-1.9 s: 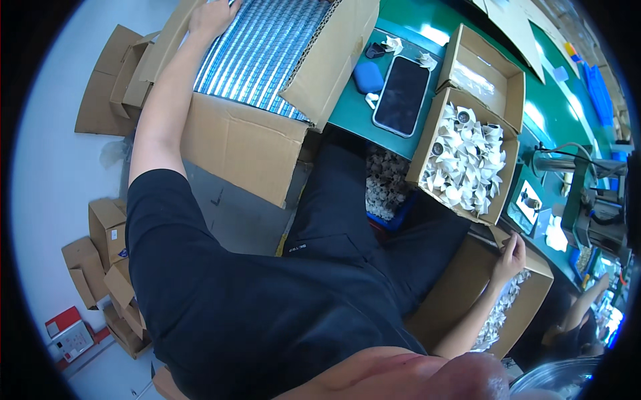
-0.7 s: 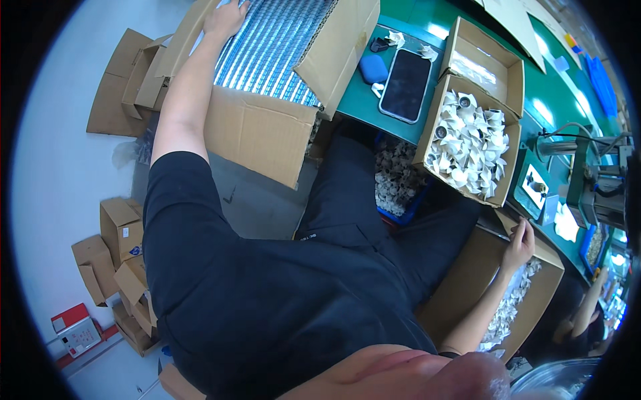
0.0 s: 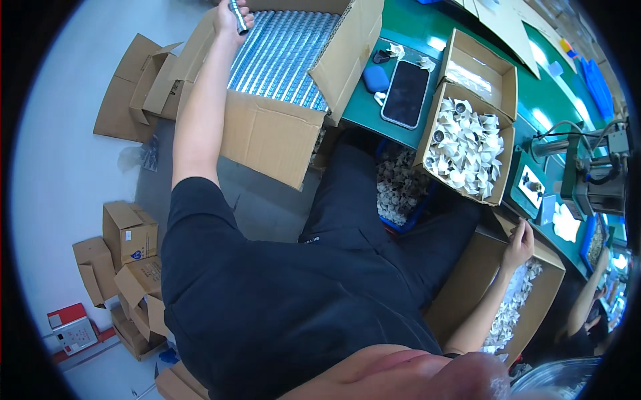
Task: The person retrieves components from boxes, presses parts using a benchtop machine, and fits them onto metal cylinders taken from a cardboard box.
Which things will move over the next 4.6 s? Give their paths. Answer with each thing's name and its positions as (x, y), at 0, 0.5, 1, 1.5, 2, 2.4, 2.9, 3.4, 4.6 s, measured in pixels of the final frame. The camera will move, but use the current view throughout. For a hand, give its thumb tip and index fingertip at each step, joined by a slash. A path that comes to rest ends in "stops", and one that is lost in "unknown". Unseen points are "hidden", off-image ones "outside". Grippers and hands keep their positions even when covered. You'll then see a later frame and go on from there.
stack of metal rings: (238, 17) (267, 93) (379, 172) (385, 169) (383, 169) (387, 170) (409, 231) (418, 230) (430, 243)
left hand: outside/(241, 2) (232, 40)/(277, 63) (392, 132)/(398, 160) (396, 132)/(404, 157) (395, 131)/(405, 158) (400, 133)/(408, 158) (429, 205)/(423, 232) (434, 208)/(426, 234) (448, 227)/(437, 249)
right hand: (522, 222)/(520, 218) (493, 243)/(483, 243) (447, 307)/(390, 354) (450, 287)/(392, 333) (459, 298)/(399, 340) (468, 305)/(416, 341) (447, 231)/(451, 216) outside (457, 245)/(456, 228)

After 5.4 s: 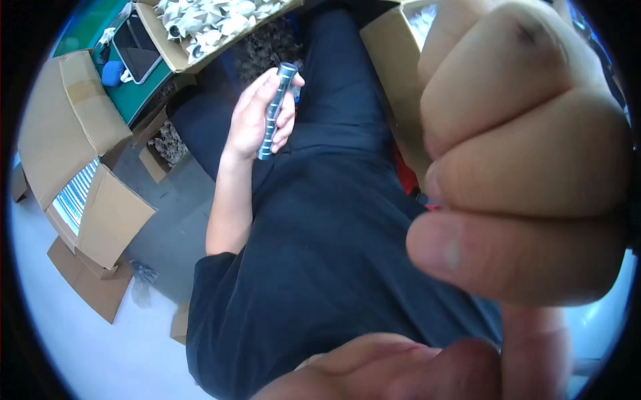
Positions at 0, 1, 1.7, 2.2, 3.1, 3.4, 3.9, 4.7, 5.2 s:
stack of metal rings: (274, 111) (271, 112) (273, 109) (272, 113) (272, 112) (264, 104) (255, 111) (255, 130) (269, 154)
short metal ring: hidden hidden hidden hidden hidden hidden hidden (263, 96) outside
left hand: (279, 71)/(305, 83) (263, 79)/(290, 83) (262, 98)/(287, 103) (267, 75)/(290, 82) (263, 81)/(287, 85) (260, 74)/(283, 77) (246, 77)/(271, 78) (257, 97)/(282, 102) (276, 124)/(290, 132)
right hand: (582, 149)/(565, 126) (447, 288)/(396, 261) (187, 207)/(126, 175) (469, 28)/outside (541, 91)/(542, 47) (531, 38)/outside (546, 91)/(553, 14) (279, 92)/(258, 78) outside

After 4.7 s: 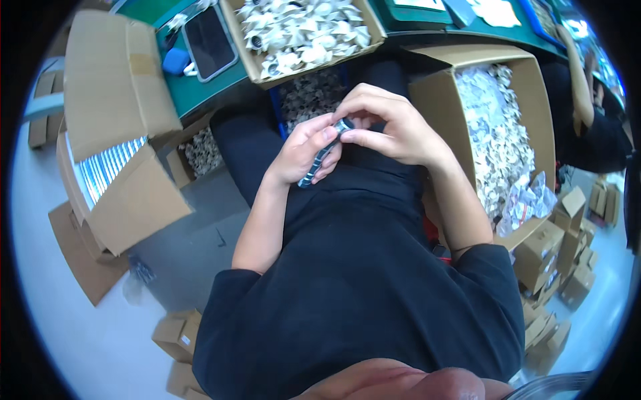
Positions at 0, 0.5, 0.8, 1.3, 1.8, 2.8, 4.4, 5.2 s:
stack of metal rings: (322, 154) (315, 181) (311, 165) (314, 158) (316, 159) (315, 156) (318, 152) (326, 150)
short metal ring: (345, 125) outside outside outside outside outside hidden hidden
white plastic impeller: hidden hidden hidden hidden (491, 133) outside outside hidden
left hand: (331, 123)/(349, 135) (327, 155)/(337, 166) (318, 140)/(329, 151) (319, 133)/(331, 144) (321, 134)/(332, 144) (321, 133)/(331, 140) (324, 127)/(334, 136) (333, 124)/(347, 136)
right hand: (355, 125)/(340, 106) outside outside (494, 133)/(503, 128) (491, 134)/(498, 124) outside outside (374, 40)/(372, 10)

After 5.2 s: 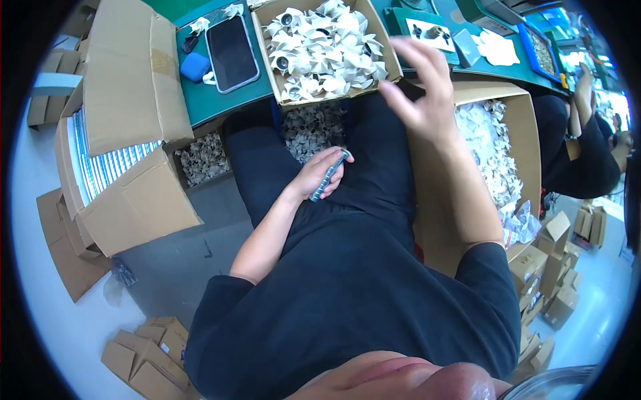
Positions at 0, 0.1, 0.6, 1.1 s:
stack of metal rings: (330, 175) (335, 173) (328, 167) (318, 182)
short metal ring: hidden hidden (440, 37) (415, 26)
left hand: (339, 151)/(350, 163) (347, 147)/(359, 160) (339, 140)/(356, 150) (330, 157)/(338, 168)
right hand: (394, 79)/(398, 52) (381, 119)/(375, 92) (443, 41)/(448, 39) (493, 70)/(494, 72)

